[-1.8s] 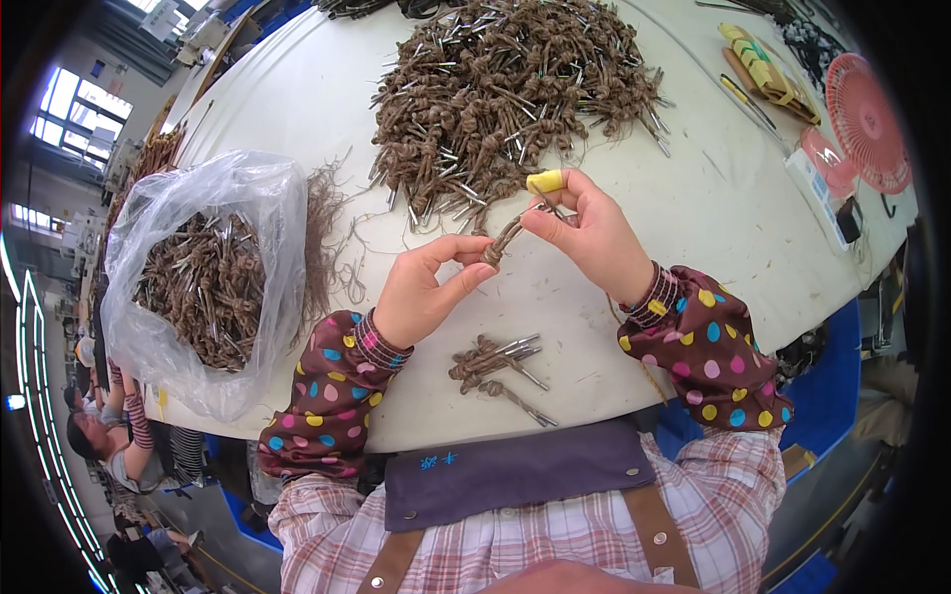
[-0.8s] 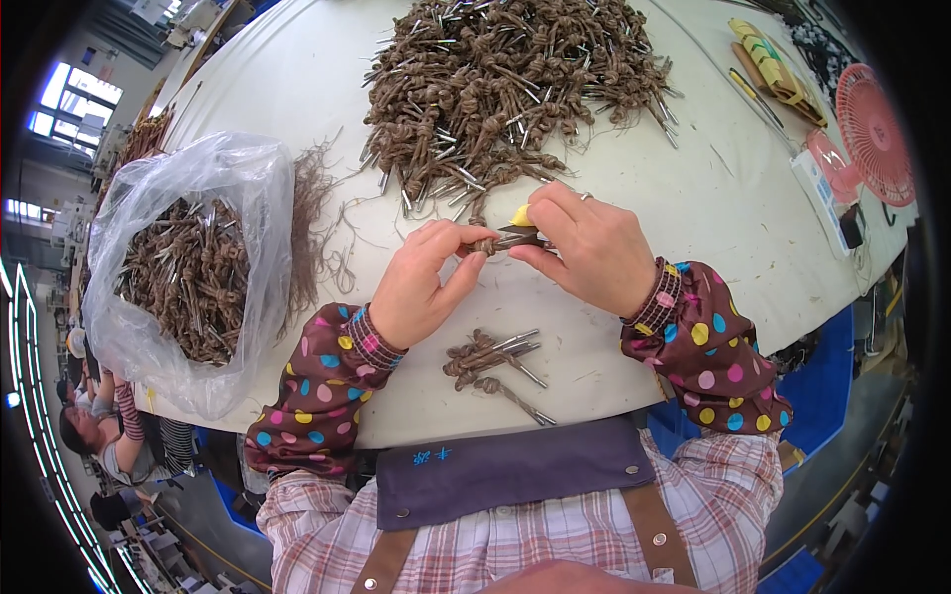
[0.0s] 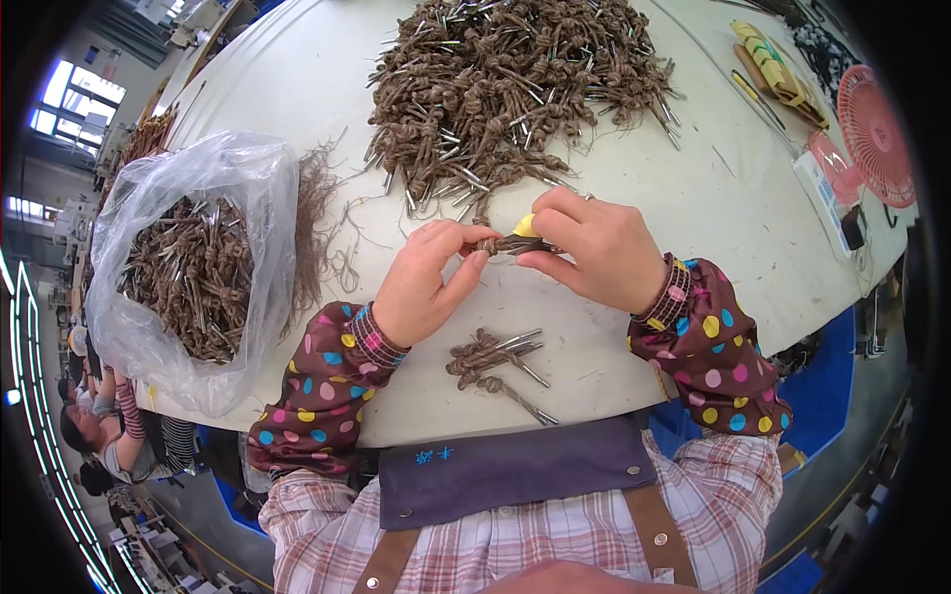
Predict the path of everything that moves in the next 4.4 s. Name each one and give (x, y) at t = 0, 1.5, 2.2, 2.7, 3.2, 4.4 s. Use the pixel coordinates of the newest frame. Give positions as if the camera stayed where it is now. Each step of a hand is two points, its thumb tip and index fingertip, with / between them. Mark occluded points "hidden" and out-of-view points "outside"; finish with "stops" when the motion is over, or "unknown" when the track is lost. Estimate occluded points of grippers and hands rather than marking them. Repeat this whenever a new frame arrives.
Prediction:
metal thread snips: (529, 244) (545, 218) (573, 208) (573, 219) (577, 192) (552, 197)
knotted brown cord with metal tips: (495, 245) (502, 237) (505, 233) (541, 266) (499, 175) (525, 219)
left hand: (480, 256)/(492, 235) (476, 250)/(492, 230) (459, 226)/(473, 217) (496, 249)/(509, 253) (459, 183)/(466, 169) (497, 249)/(510, 223)
right hand: (528, 260)/(543, 234) (524, 240)/(535, 218) (543, 219)/(538, 189) (543, 243)/(529, 214) (554, 203)/(553, 175) (529, 210)/(525, 177)

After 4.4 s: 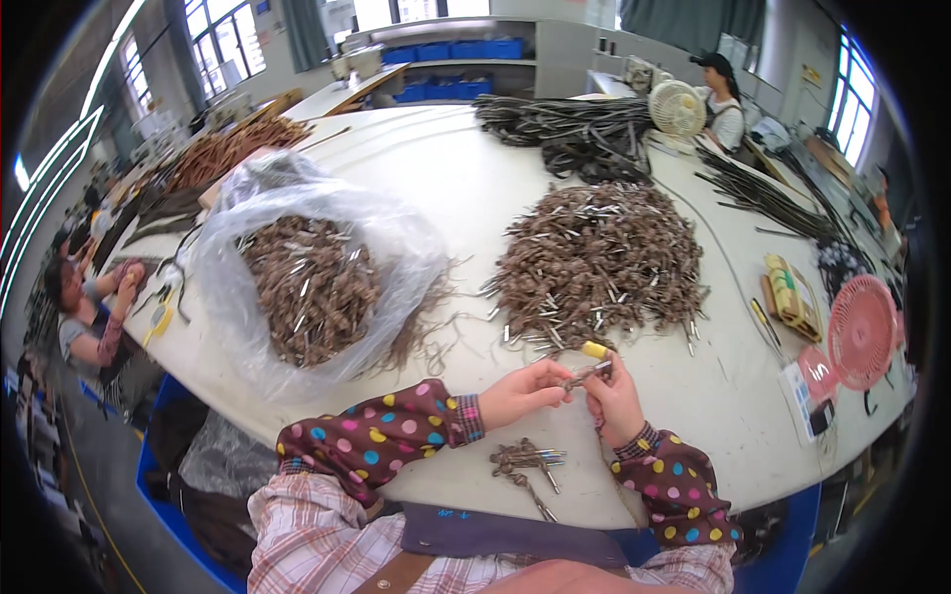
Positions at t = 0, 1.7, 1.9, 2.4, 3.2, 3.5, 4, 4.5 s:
metal thread snips: (603, 370) (604, 382) (602, 385) (601, 379) (588, 399) (587, 400) (588, 401) (603, 386)
left hand: (558, 391)/(570, 378) (555, 399)/(563, 391) (557, 399)/(562, 395) (551, 379)/(556, 379) (556, 389)/(559, 383) (556, 390)/(560, 383) (555, 386)/(558, 381) (517, 404)/(526, 400)
right hand: (586, 374)/(590, 351) (575, 387)/(581, 376) (575, 390)/(580, 378) (592, 381)/(602, 373) (570, 398)/(586, 397) (570, 398)/(584, 397) (569, 399)/(586, 396) (582, 386)/(589, 373)

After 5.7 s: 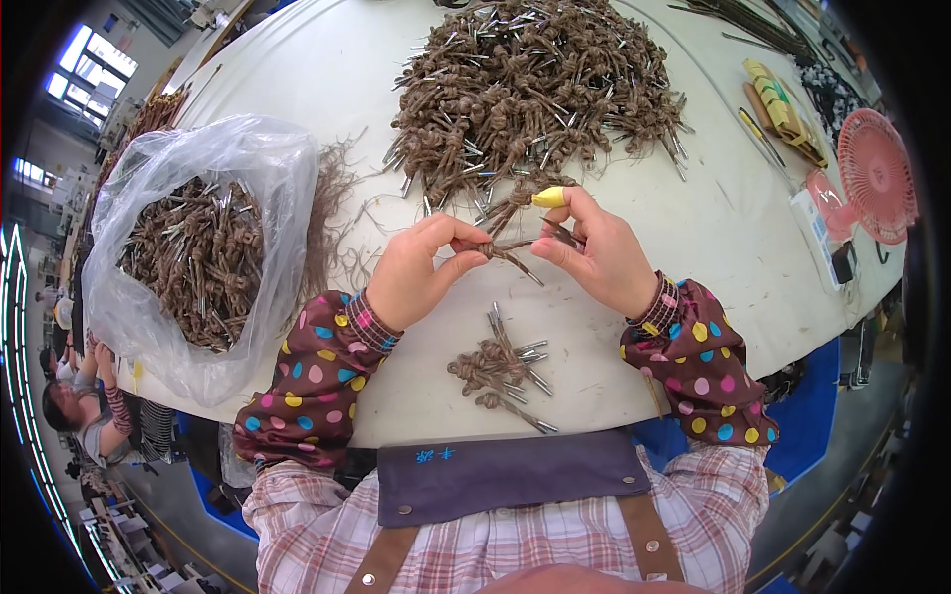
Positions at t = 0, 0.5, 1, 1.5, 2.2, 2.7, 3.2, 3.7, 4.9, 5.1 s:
metal thread snips: (563, 233) (559, 235) (554, 237) (549, 239) (567, 228) (558, 240) (533, 248) (501, 246) (543, 228) (551, 237)
knotted brown cord with metal tips: (499, 251) (502, 258) (506, 282) (518, 253) (526, 243) (518, 253) (504, 239) (496, 241) stops
left hand: (476, 259)/(480, 237) (475, 265)/(481, 245) (477, 277)/(487, 259) (487, 254)/(494, 234) (417, 217)/(416, 198) (484, 252)/(484, 243) (477, 245)/(469, 240) (483, 249)/(473, 244) (464, 235)/(472, 227) (464, 235)/(467, 230)
right hand: (534, 246)/(546, 208) (554, 239)/(553, 230) (538, 240)/(542, 222) (523, 261)/(523, 240) (537, 248)/(538, 223) (527, 261)/(530, 223) (525, 263)/(545, 228) (529, 258)/(537, 249) (523, 243)/(525, 256) (521, 245)/(525, 246)

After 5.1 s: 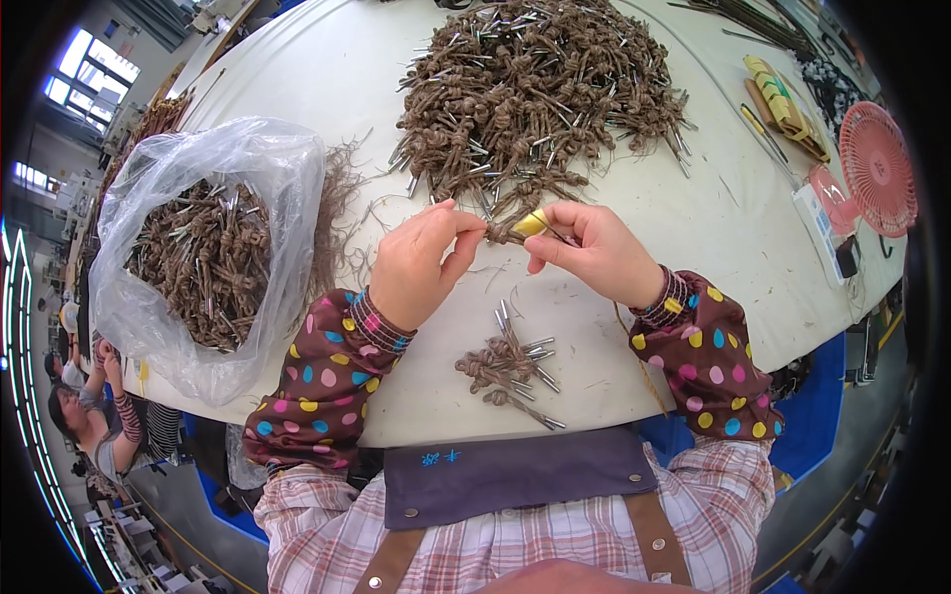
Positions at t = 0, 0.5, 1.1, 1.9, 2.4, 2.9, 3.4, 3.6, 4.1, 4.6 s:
metal thread snips: (556, 233) (513, 238) (569, 218) (544, 244) (560, 230) (563, 203) (573, 213) (573, 211) (557, 226) (565, 227)
knotted brown cord with metal tips: (504, 232) (500, 235) (495, 221) (509, 254) (506, 250) (510, 240) (515, 256) (518, 256) (509, 262) (519, 254)
left hand: (470, 232)/(473, 227) (477, 237)/(476, 230) (464, 218)/(459, 213) (490, 261)/(497, 247) (485, 251)/(485, 246) (487, 252)/(487, 246) (439, 201)/(445, 202) (461, 232)/(463, 231) (492, 261)/(491, 253) (496, 271)/(505, 250)
right hand: (527, 241)/(531, 242) (520, 256)/(540, 237) (536, 237)/(558, 200) (521, 257)/(524, 236) (524, 241)/(528, 224) (532, 219)/(534, 181) (531, 227)/(538, 213) (534, 223)/(538, 212) (523, 237)/(532, 221) (531, 238)/(538, 207)

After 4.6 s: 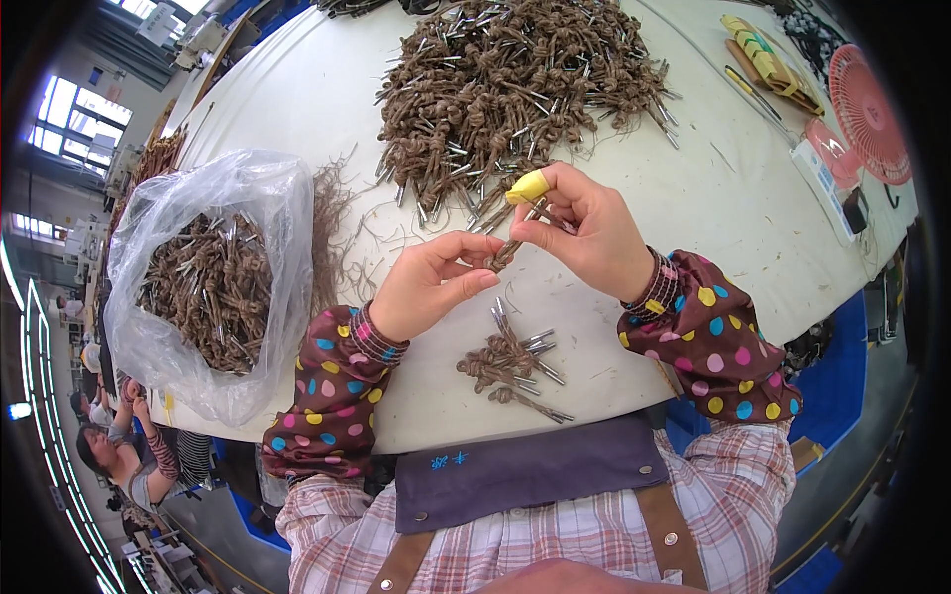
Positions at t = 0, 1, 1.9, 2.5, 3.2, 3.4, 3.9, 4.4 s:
metal thread snips: (550, 217) (514, 235) (530, 215) (519, 244) (503, 226) (506, 226) (509, 225) (543, 208)
knotted brown cord with metal tips: (508, 249) (482, 232) (487, 220) (492, 229) (482, 218) (482, 219) (479, 223) (487, 230)
left hand: (488, 269)/(496, 247) (483, 263)/(472, 231) (472, 245)/(481, 222) (473, 240)/(483, 209) (468, 235)/(483, 216) (468, 234)/(484, 218) (466, 234)/(486, 221) (475, 242)/(492, 232)
right hand: (516, 232)/(520, 201) (512, 256)/(522, 201) (520, 235)/(533, 181) (513, 243)/(510, 194) (523, 234)/(522, 216) (523, 237)/(522, 217) (512, 240)/(522, 213) (517, 218)/(528, 184)

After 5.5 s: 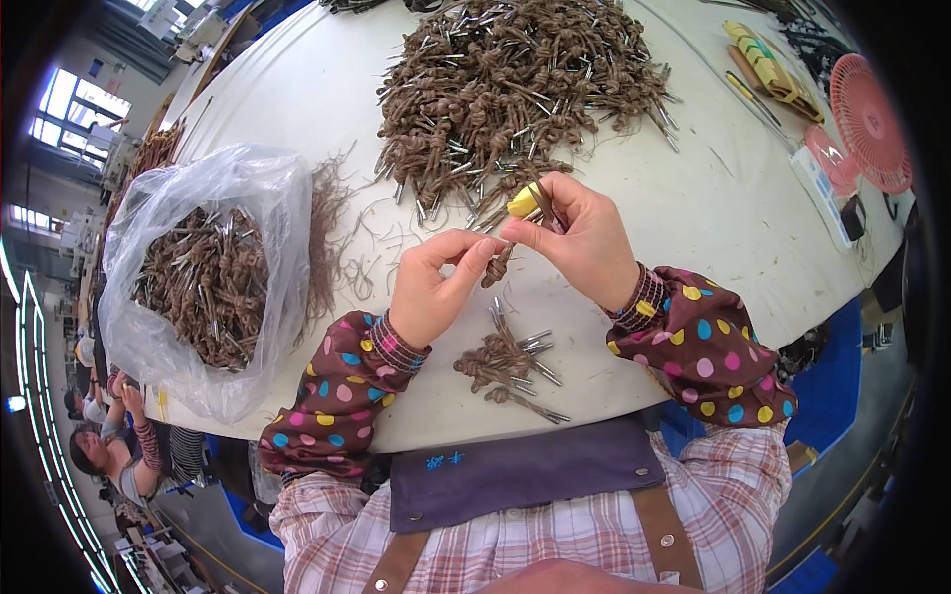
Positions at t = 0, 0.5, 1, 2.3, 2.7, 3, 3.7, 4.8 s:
metal thread snips: (547, 208) (562, 202) (551, 205) (536, 223) (529, 229) (524, 236) (515, 259) (518, 266)
knotted brown cord with metal tips: (499, 260) (518, 263) (511, 271) (489, 242) (488, 236) (484, 241) (482, 266) (484, 274)
left hand: (492, 251)/(494, 245) (492, 271)/(494, 271) (492, 267)/(497, 269) (469, 242)/(474, 231) (477, 244)/(478, 232) (469, 236)/(473, 236) (481, 250)/(475, 245) (487, 258)/(481, 257)
right hand: (507, 227)/(529, 210) (521, 228)/(525, 214) (515, 230)/(513, 216) (492, 261)/(499, 233) (492, 264)/(507, 224) (491, 270)/(506, 228) (507, 271)/(528, 257) (507, 280)/(526, 261)

